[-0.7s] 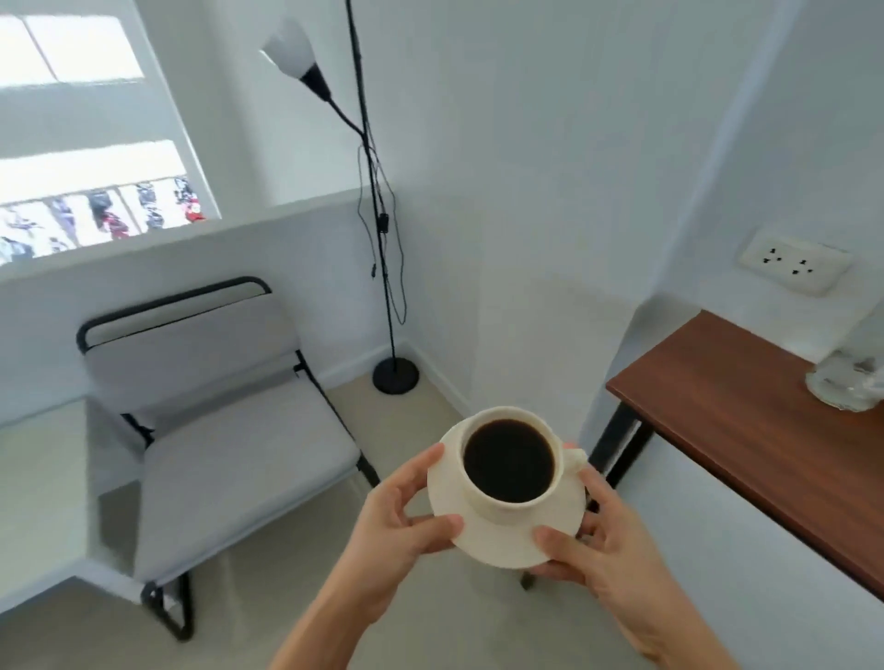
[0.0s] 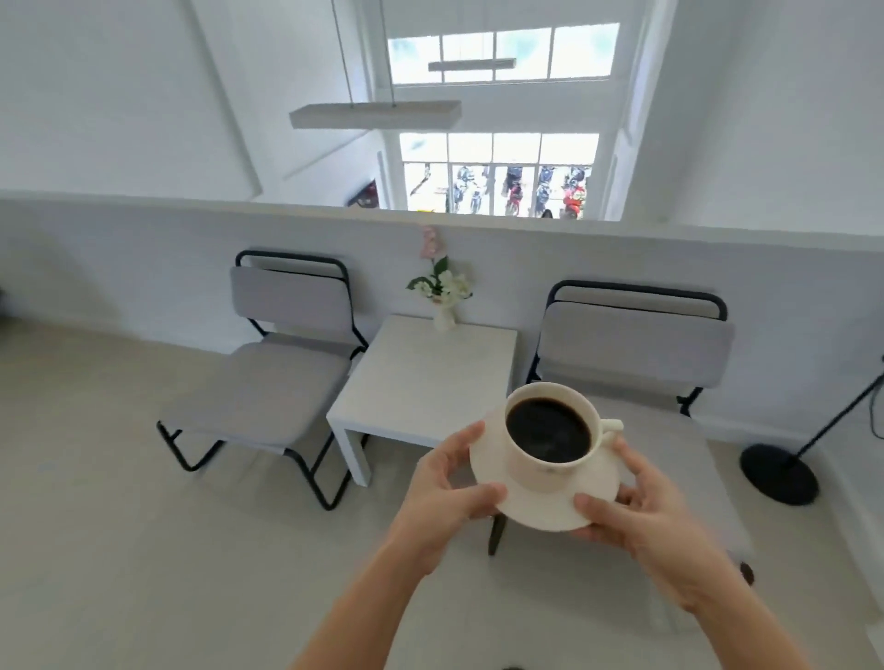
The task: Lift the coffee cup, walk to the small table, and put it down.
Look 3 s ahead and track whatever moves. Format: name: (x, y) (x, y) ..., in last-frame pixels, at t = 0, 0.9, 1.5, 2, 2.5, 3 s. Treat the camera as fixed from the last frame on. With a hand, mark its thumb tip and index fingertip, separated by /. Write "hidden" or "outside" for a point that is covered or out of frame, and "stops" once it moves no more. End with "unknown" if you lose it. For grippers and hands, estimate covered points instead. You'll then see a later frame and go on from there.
white cup of coffee: (550, 432) (374, 276) (397, 271) (424, 331) (432, 372) (432, 378)
white saucer: (544, 470) (372, 289) (393, 278) (422, 335) (430, 374) (430, 380)
left hand: (502, 496)/(488, 428) (350, 303)/(343, 279) (372, 287)/(377, 267) (404, 343)/(409, 326) (414, 381)/(418, 364) (414, 386)/(417, 370)
right hand: (575, 508)/(590, 434) (382, 300)/(397, 271) (399, 288)/(415, 269) (425, 343)/(444, 328) (434, 381)/(451, 368) (436, 387)/(452, 374)

